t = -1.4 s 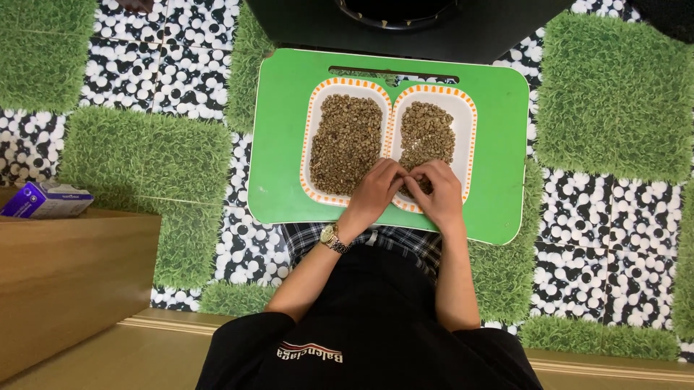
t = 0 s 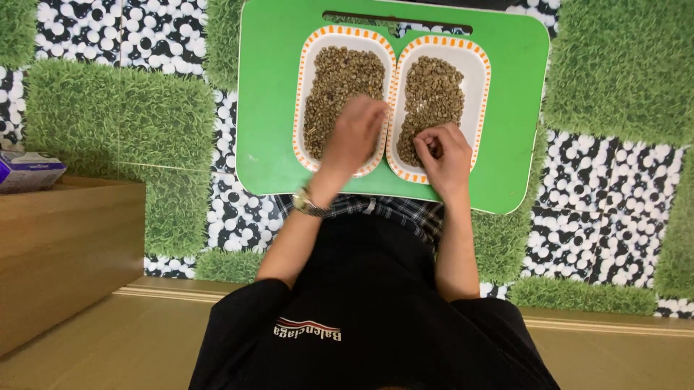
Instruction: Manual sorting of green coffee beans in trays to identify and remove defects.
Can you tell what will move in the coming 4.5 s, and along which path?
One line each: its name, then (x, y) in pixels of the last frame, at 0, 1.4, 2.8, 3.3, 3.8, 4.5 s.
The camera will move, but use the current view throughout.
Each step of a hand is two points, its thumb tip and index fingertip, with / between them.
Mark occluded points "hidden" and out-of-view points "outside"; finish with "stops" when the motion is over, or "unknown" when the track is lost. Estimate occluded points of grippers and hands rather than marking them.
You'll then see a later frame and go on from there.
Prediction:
left hand: (385, 114)/(390, 109) (381, 113)/(389, 107) (409, 141)/(421, 134) (413, 145)/(416, 144) (414, 144)/(415, 145) (366, 124)/(363, 117)

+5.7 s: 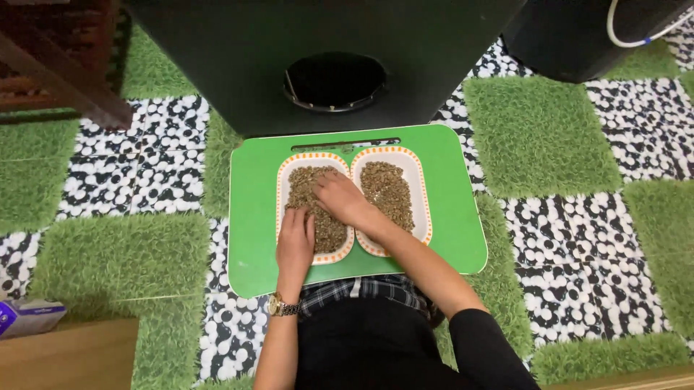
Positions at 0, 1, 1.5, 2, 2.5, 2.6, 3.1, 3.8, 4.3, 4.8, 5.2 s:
left hand: (314, 219)/(310, 211) (307, 220)/(304, 202) (309, 221)/(306, 203) (311, 221)/(307, 203) (311, 222)/(309, 206) (311, 221)/(309, 207) (311, 220)/(310, 208) (313, 218)/(311, 209) (318, 216)/(322, 210) (390, 222)/(399, 212) (376, 223)/(379, 213)
right hand: (321, 202)/(320, 193) (329, 201)/(321, 192) (327, 201)/(320, 194) (322, 201)/(318, 197) (320, 204)/(318, 200) (322, 204)/(319, 200) (318, 204)/(316, 200) (333, 203)/(333, 199) (398, 211)/(398, 209) (414, 214)/(415, 211) (404, 209)/(403, 202)

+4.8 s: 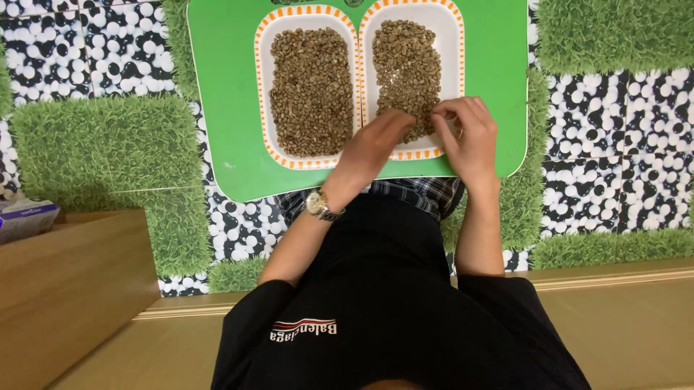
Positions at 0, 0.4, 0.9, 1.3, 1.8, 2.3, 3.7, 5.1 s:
left hand: (401, 126)/(416, 115) (383, 124)/(388, 112) (323, 121)/(321, 114) (308, 119)/(306, 112) (300, 119)/(297, 107) (296, 119)/(295, 106) (308, 115)/(308, 115) (300, 118)/(300, 104)
right hand: (436, 115)/(438, 111) (424, 108)/(423, 98) (414, 86)/(412, 81) (415, 84)/(414, 81) (346, 56)/(356, 52) (318, 109)/(312, 101) (388, 107)/(394, 107) (378, 128)/(382, 125)

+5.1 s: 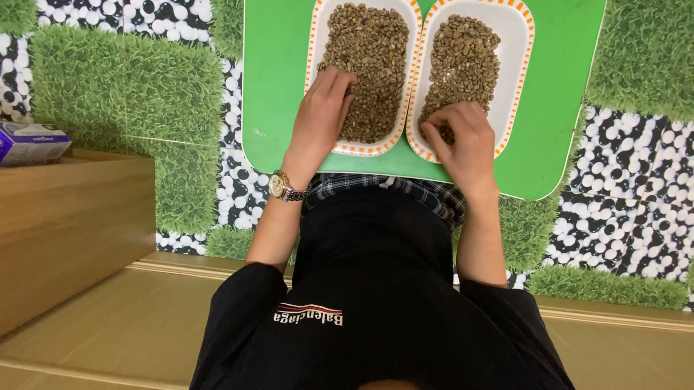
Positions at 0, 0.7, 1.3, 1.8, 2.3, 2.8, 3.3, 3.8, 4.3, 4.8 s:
left hand: (349, 97)/(355, 83) (357, 95)/(355, 91) (351, 94)/(355, 94) (357, 95)/(363, 94) (413, 124)/(420, 125) (424, 127)/(426, 136) (426, 129)/(424, 133) (428, 132)/(434, 128) (438, 136)/(437, 120) (421, 138)/(426, 119)
right hand: (426, 124)/(432, 122) (427, 122)/(433, 124) (427, 126)/(433, 128) (427, 125)/(433, 128) (421, 132)/(433, 127) (430, 129)/(438, 128) (441, 124)/(445, 125) (430, 128)/(432, 127) (445, 123)/(451, 122) (419, 131)/(422, 129)

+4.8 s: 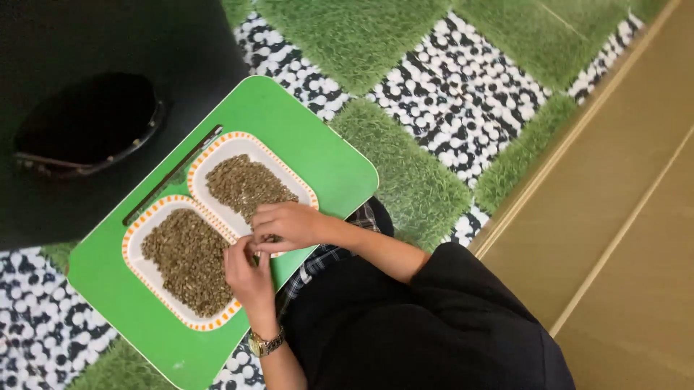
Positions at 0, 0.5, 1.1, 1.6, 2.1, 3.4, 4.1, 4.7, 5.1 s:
left hand: (272, 244)/(255, 237) (268, 243)/(255, 240) (254, 233)/(250, 232) (199, 264)/(185, 262) (195, 251)/(186, 244) (194, 259)/(193, 251) (195, 260)/(201, 252) (207, 254)/(213, 250) (253, 240)/(255, 241)
right hand: (258, 248)/(262, 242) (258, 241)/(265, 241) (264, 221)/(258, 220) (265, 224)/(261, 222) (264, 223)/(262, 221) (264, 225)/(263, 223) stops

